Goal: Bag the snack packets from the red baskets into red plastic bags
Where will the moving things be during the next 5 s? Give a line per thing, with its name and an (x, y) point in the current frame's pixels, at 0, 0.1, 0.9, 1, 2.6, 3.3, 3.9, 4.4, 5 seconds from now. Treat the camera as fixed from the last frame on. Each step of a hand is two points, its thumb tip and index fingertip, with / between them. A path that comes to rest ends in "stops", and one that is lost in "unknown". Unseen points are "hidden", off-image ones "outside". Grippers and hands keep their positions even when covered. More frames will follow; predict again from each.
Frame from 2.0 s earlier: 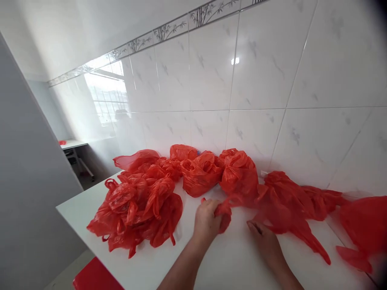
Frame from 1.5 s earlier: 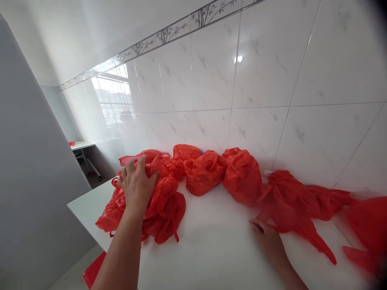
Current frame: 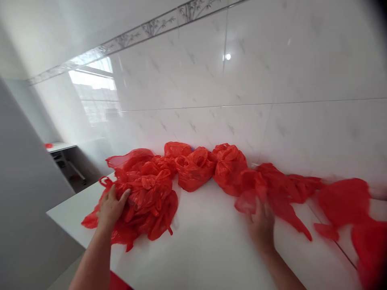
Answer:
red plastic bag: (253, 192) (246, 189) (259, 210) (259, 211) hidden (253, 252) (247, 235) (244, 236) (244, 227)
red perforated basket: (371, 251) (371, 251) (371, 251) (371, 251) (371, 251) (371, 251) (371, 251) (371, 251) outside
right hand: (248, 210)/(255, 197) (244, 214)/(248, 199) (293, 226)/(292, 215) (297, 225)/(297, 214) unknown

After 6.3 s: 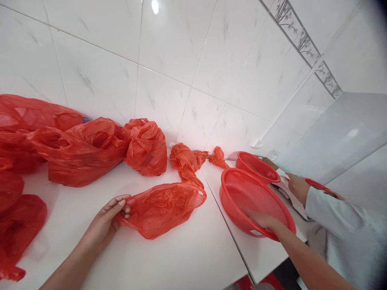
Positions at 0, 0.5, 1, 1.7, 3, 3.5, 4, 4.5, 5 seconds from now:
small orange snack packet: hidden hidden hidden hidden hidden hidden (240, 190) (171, 200) (171, 200)

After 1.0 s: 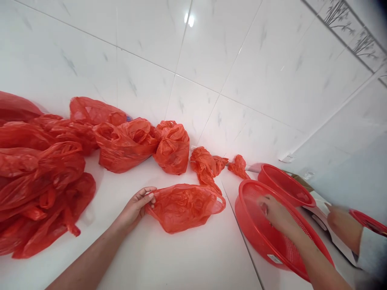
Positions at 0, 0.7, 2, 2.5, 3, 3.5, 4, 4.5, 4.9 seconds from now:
red plastic bag: (184, 206) (179, 209) (183, 206) (184, 207) (182, 207) (181, 208) (185, 207) (209, 194) (213, 205)
small orange snack packet: hidden hidden hidden hidden (265, 205) (190, 200) (190, 200) hidden hidden
left hand: (153, 194)/(156, 190) (154, 196)/(156, 191) (158, 195)/(158, 190) (157, 196)/(158, 191) (157, 195)/(159, 192) (157, 196)/(159, 192) (156, 196)/(152, 189) (176, 154)/(170, 139) (190, 154)/(185, 138)

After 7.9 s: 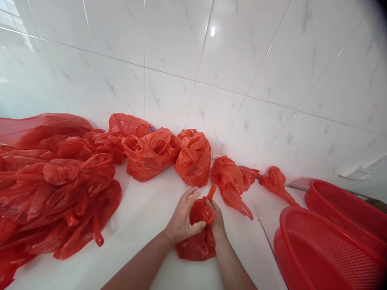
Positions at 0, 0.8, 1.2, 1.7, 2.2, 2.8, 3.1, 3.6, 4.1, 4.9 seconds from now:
red plastic bag: (198, 234) (195, 235) (198, 240) (207, 232) (200, 227) (190, 246) (131, 221) (105, 221) (113, 217) (112, 223)
red plastic bag: (230, 182) (230, 182) (230, 182) (230, 182) (230, 182) (230, 182) (230, 182) (230, 182) (230, 182) (218, 189)
left hand: (206, 225)/(202, 194) (192, 204)/(189, 209) (198, 217)/(198, 218) (207, 228)/(208, 231) (224, 251)/(228, 238) (182, 244)/(190, 228) (117, 236)/(132, 206) (124, 252)/(134, 223) (128, 240)/(134, 218) (162, 246)/(171, 233)
right hand: (207, 199)/(203, 201) (199, 212)/(201, 202) (205, 210)/(202, 203) (209, 204)/(207, 202) (213, 203)/(212, 199) (217, 201)/(216, 197) (215, 202)/(214, 198) (211, 203)/(211, 199) (213, 201)/(210, 199) (221, 202)/(218, 199)

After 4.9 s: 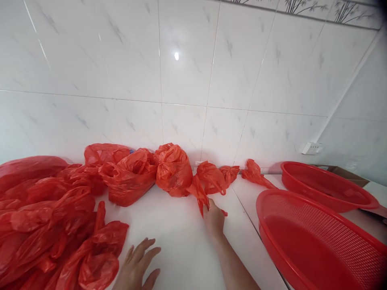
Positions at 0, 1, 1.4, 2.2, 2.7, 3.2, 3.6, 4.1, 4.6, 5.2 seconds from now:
red plastic bag: (200, 193) (171, 212) (182, 217) (182, 223) (180, 227) (180, 232) (181, 229) (179, 232) (181, 235) (182, 229)
left hand: (153, 266)/(160, 250) (150, 220)/(152, 219) (157, 220)/(159, 227) (154, 217)/(161, 215) (140, 214)/(147, 216) (175, 233)/(183, 221) (171, 229)/(180, 219) (165, 247)/(169, 221) (163, 259)/(175, 228) (164, 223)/(165, 217)
right hand: (206, 205)/(204, 203) (191, 218)/(191, 220) (205, 212)/(205, 209) (208, 211)/(208, 205) (188, 232)/(191, 219) (184, 239)/(184, 232) (190, 225)/(190, 217) (197, 219)/(194, 219) (190, 223)/(196, 208) (194, 217)/(197, 212)

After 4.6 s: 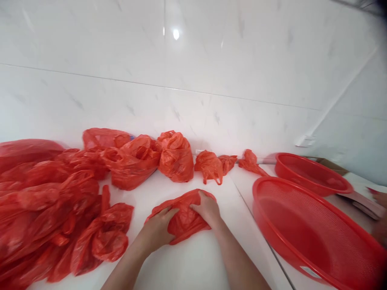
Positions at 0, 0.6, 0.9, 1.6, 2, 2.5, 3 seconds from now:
red plastic bag: (183, 215) (182, 210) (183, 212) (186, 208) (189, 207) (197, 205) (194, 206)
left hand: (167, 235)/(177, 209) (168, 205)/(168, 199) (162, 204)/(162, 204) (159, 201)/(158, 200) (159, 200)/(160, 202) (165, 207)/(167, 204) (169, 208)/(168, 202)
right hand: (191, 205)/(196, 192) (195, 200)/(197, 196) (203, 196)/(200, 196) (196, 215)/(195, 207) (195, 216)/(196, 207) (187, 223)/(186, 214) (190, 221)/(187, 214)

